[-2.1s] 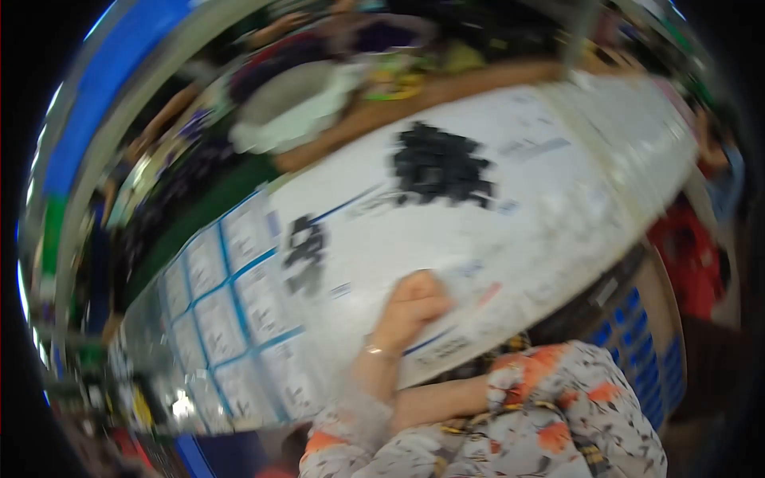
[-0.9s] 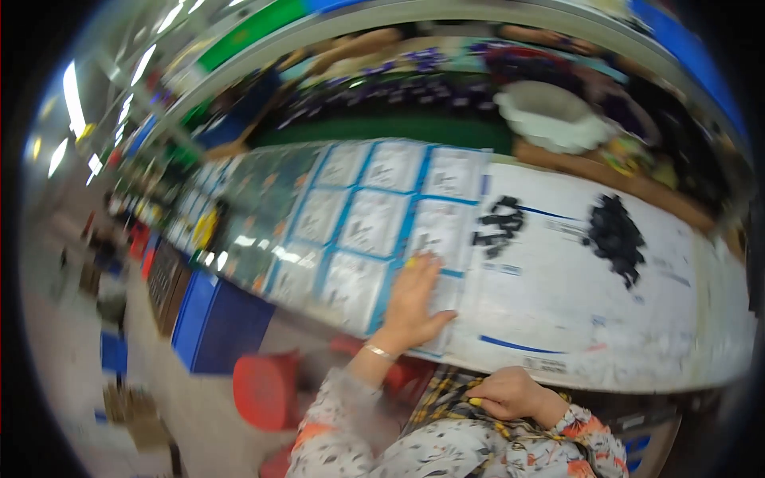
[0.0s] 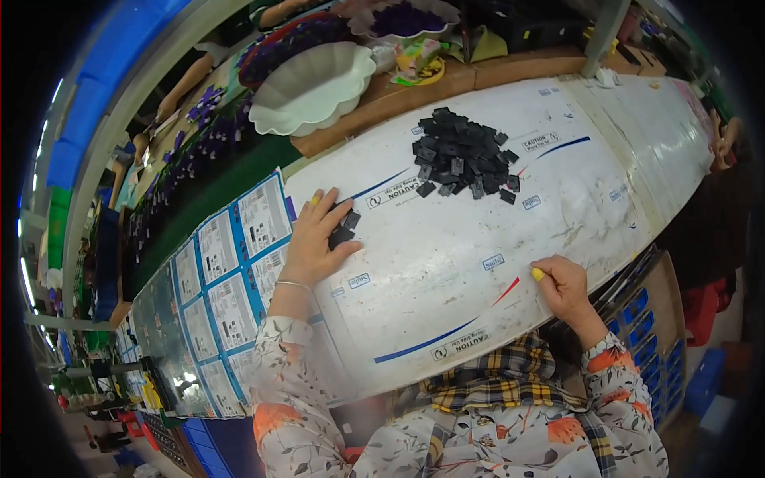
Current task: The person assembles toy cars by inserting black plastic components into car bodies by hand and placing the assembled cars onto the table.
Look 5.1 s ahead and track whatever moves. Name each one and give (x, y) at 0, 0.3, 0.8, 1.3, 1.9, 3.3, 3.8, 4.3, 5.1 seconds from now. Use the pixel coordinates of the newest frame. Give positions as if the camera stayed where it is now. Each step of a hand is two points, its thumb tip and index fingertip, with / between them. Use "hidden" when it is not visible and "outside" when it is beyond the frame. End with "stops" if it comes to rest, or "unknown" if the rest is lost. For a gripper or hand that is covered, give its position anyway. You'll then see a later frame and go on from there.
small pile of black plastic pieces: (344, 229) (370, 251) (381, 242) (361, 250) stops
large pile of black plastic pieces: (464, 154) (464, 154) (464, 154) (467, 159) (488, 178) (513, 194) stops
left hand: (360, 244)/(351, 204) (380, 262)/(378, 231) (383, 248)/(382, 228) (433, 162)/(431, 126) (480, 174)/(484, 139) (445, 205)/(425, 179) (459, 252)/(442, 206) (383, 345)/(363, 315) (362, 343)/(345, 320)
right hand: (541, 273)/(539, 268) (541, 274)/(537, 270) (542, 274)/(538, 269) (602, 230)/(601, 228) (604, 233)/(601, 232) (599, 228)/(596, 228) (600, 222)/(599, 221) (604, 220)/(605, 215) (508, 226)/(522, 173)

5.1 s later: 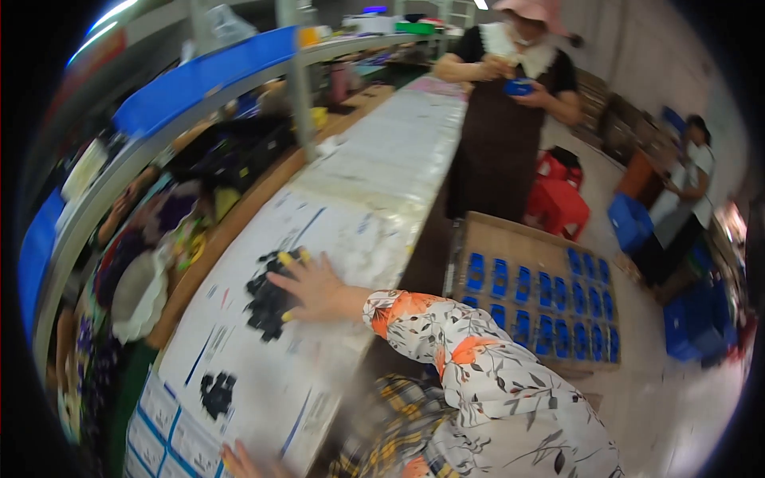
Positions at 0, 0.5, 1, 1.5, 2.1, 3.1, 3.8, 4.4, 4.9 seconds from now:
left hand: (267, 456)/(239, 445) (270, 447)/(236, 436) (266, 459)/(260, 468) (269, 457)/(274, 476) stops
right hand: (295, 313)/(278, 272) (511, 279)/(513, 267) (295, 435)/(295, 432) (324, 344)/(326, 342) (320, 356)/(320, 356) (295, 319)/(297, 325) stops

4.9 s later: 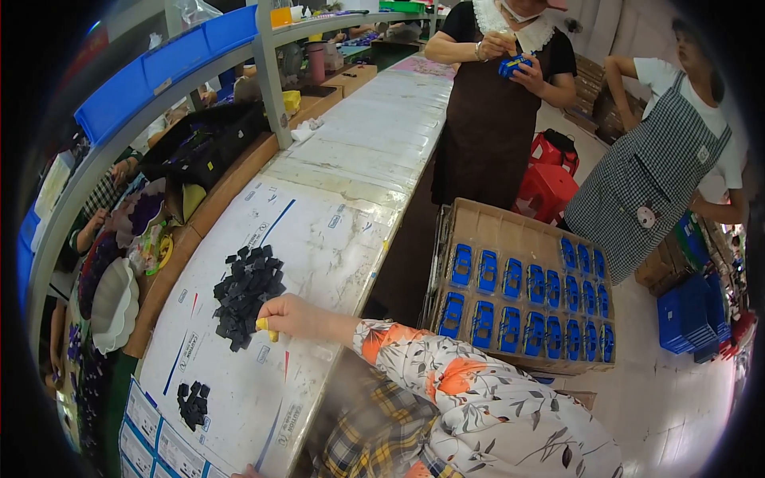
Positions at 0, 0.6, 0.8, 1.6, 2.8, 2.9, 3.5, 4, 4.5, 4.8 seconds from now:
blue toy car body: (515, 67) (515, 67) (515, 67) (515, 67) (515, 67) (515, 67) (515, 67) (515, 67) (515, 67) (336, 214)
right hand: (261, 324)/(266, 331) (259, 325)/(263, 332) (260, 325)/(265, 333) (261, 325)/(264, 331) (263, 355)/(270, 351) (262, 355)/(269, 351) (271, 355)/(271, 350) (329, 363)/(317, 360) (352, 254)/(341, 223) (348, 228)/(351, 197)

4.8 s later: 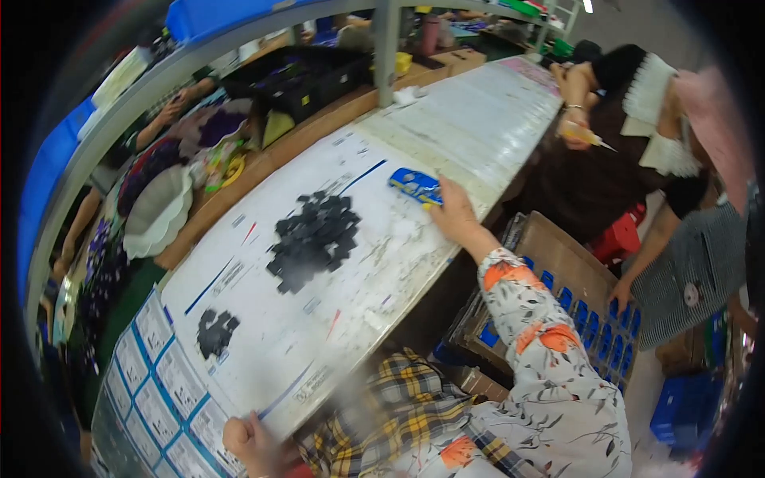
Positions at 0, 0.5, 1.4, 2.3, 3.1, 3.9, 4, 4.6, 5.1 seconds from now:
blue toy car body: (417, 186) (311, 397) hidden hidden (290, 469) (331, 472) (331, 472) (321, 473) (321, 439)
small black plastic piece: hidden hidden hidden hidden (319, 421) outside outside hidden hidden
left hand: (250, 415)/(249, 437) (313, 431)/(292, 375) (260, 461)/(248, 427) (291, 450)/(269, 401) (303, 464)/(279, 444) outside/(290, 471) outside/(290, 469) outside/(280, 463) (334, 458)/(284, 431)
right hand: (431, 205)/(442, 176) (339, 373)/(326, 403) (257, 326)/(253, 325) (441, 308)/(433, 294) (332, 424)/(318, 415) (336, 467)/(324, 474) (336, 467)/(324, 474) (336, 477)/outside (333, 460)/(322, 457)

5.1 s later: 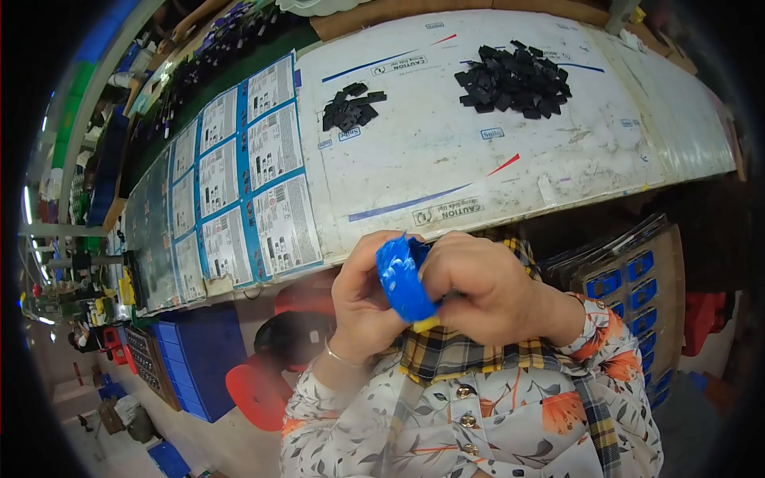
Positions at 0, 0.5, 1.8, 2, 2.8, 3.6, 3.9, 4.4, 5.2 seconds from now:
blue toy car body: (404, 280) (425, 231) (405, 232) (434, 242) (421, 247) (423, 271) (421, 271) (426, 262) (212, 233)
left hand: (431, 308)/(398, 242) (441, 285)/(411, 219) (370, 240)/(399, 214) (410, 249)/(432, 222) (402, 249)/(426, 222) (431, 312)/(412, 233) (425, 306)/(409, 234) (431, 288)/(421, 226) (211, 236)/(195, 229)
right hand: (437, 311)/(434, 299) (431, 261)/(428, 246) (536, 166)/(528, 155) (490, 224)/(480, 211) (434, 232)/(431, 227) (430, 256)/(444, 239) (429, 255)/(442, 246) (424, 250)/(432, 245) (648, 143)/(665, 130)

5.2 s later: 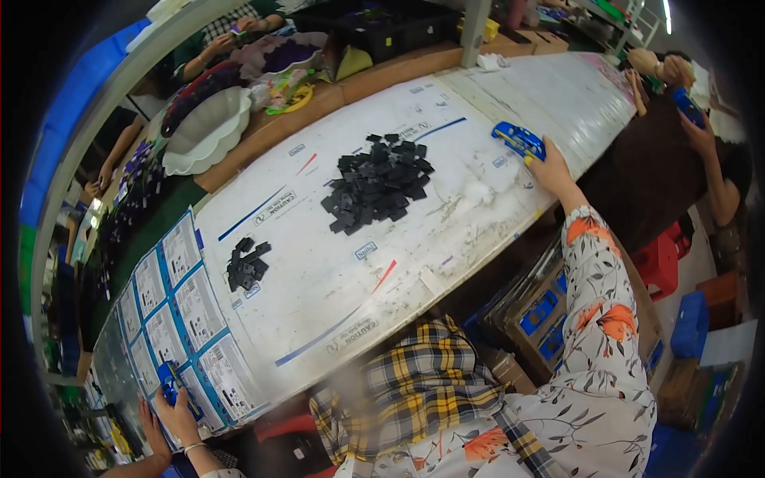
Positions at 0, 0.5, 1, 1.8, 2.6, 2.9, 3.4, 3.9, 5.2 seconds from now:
blue toy car body: (519, 141) (370, 239) (240, 409) (254, 405) (272, 407) (278, 412) (288, 410) (292, 404) (300, 420)
small black plastic piece: hidden hidden hidden (365, 231) (348, 280) (324, 348) hidden hidden hidden
left hand: (177, 392)/(161, 386) (277, 393)/(249, 351) (280, 440)/(264, 377) (283, 433)/(276, 379) (296, 436)/(290, 380) (297, 438)/(295, 379) (297, 427)/(301, 380) (290, 418)/(304, 379) (344, 450)/(287, 387)
right hand: (530, 159)/(543, 135) (437, 236)/(411, 243) (345, 266)/(321, 261) (372, 228)/(372, 230) (354, 275)/(339, 269) (326, 339)/(316, 336) (304, 384)/(294, 388) (307, 382)/(300, 382) (313, 404)/(310, 390)

